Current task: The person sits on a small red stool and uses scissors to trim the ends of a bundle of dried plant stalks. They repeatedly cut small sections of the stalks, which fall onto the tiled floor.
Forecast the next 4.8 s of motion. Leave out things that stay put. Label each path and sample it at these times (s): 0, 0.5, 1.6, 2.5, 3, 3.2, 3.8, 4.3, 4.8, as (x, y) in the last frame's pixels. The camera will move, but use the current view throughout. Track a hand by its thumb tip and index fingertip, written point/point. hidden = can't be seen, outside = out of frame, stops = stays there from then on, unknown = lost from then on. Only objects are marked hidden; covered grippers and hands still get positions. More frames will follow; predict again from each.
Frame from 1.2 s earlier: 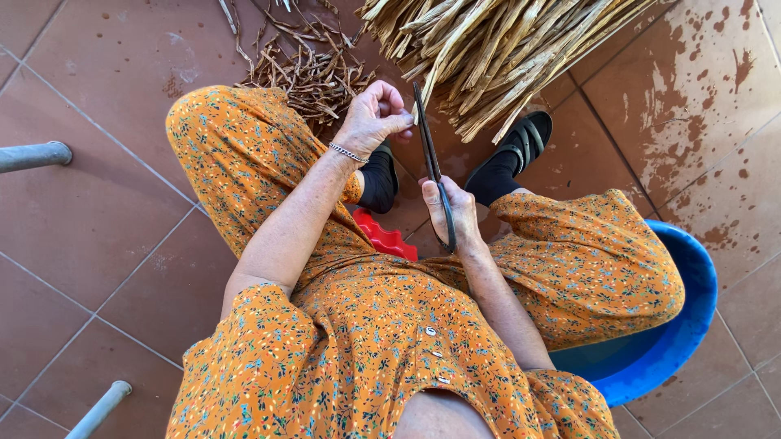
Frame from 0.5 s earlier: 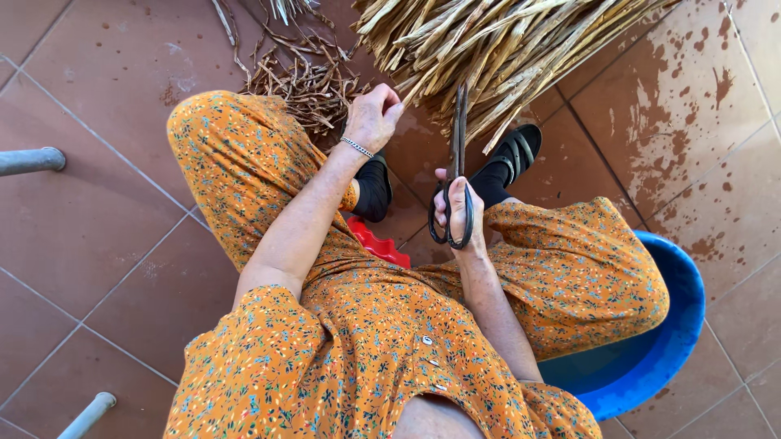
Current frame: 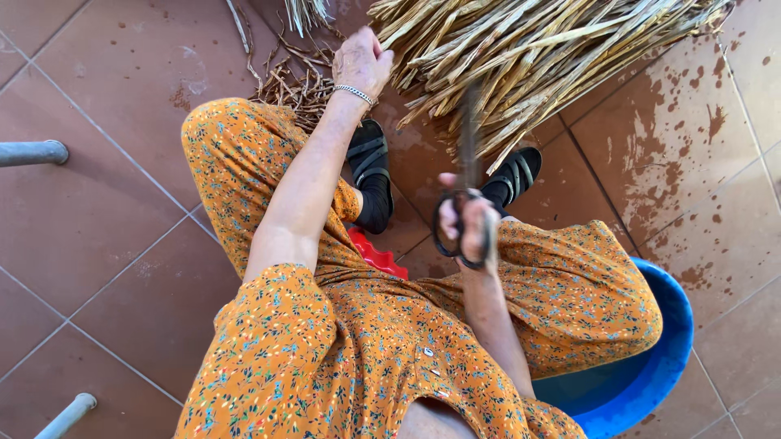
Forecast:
large black metal scissors: (469, 183) (565, 181) (426, 160) (439, 173) (434, 169) (432, 170) (429, 175) (418, 155) (441, 160)
left hand: (395, 55)/(381, 44) (412, 70)/(400, 48) (415, 99)/(412, 102) (410, 88)/(405, 76) (414, 79)/(409, 66) (421, 72)/(417, 73) (416, 81)/(413, 83) (415, 87)/(411, 90) (387, 104)/(389, 95)
right hand: (491, 204)/(453, 180) (589, 210)/(533, 179) (427, 166)/(410, 172) (445, 171)/(418, 181) (434, 178)/(416, 177) (432, 180)/(414, 176) (430, 186)/(411, 180) (425, 160)/(402, 161) (438, 165)/(420, 167)

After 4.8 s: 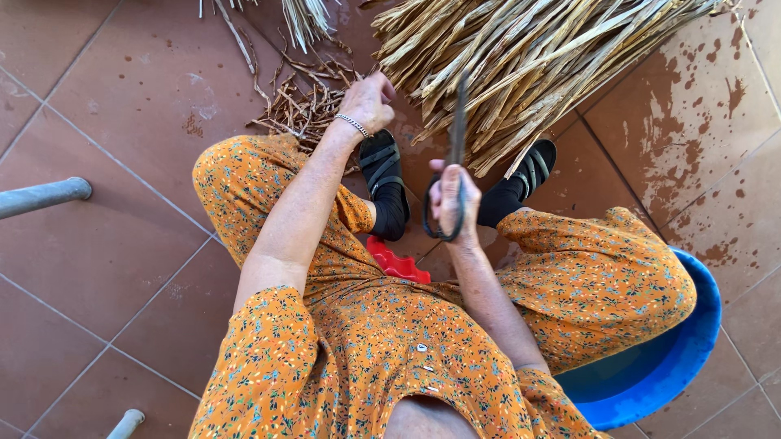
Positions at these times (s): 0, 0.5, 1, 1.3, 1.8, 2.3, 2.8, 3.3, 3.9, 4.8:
large black metal scissors: (454, 162) (451, 177) (608, 231) (536, 212) (457, 210) (458, 207) (512, 215) (660, 285) (477, 234) (466, 228)
left hand: (394, 108)/(395, 98) (411, 92)/(408, 90) (457, 162)/(454, 152) (451, 141)/(459, 139) (459, 145)/(457, 148) (455, 156)/(448, 157) (400, 129)/(390, 126) (452, 154)/(443, 150) (450, 149)/(436, 141) (462, 150)/(458, 150)
right hand: (452, 169)/(433, 170) (451, 193)/(444, 177) (625, 252)/(578, 218) (548, 233)/(507, 214) (462, 221)/(442, 211) (459, 218)/(441, 210) (520, 231)/(487, 217) (658, 302)/(620, 266) (484, 244)/(460, 233) (477, 239)/(450, 230)

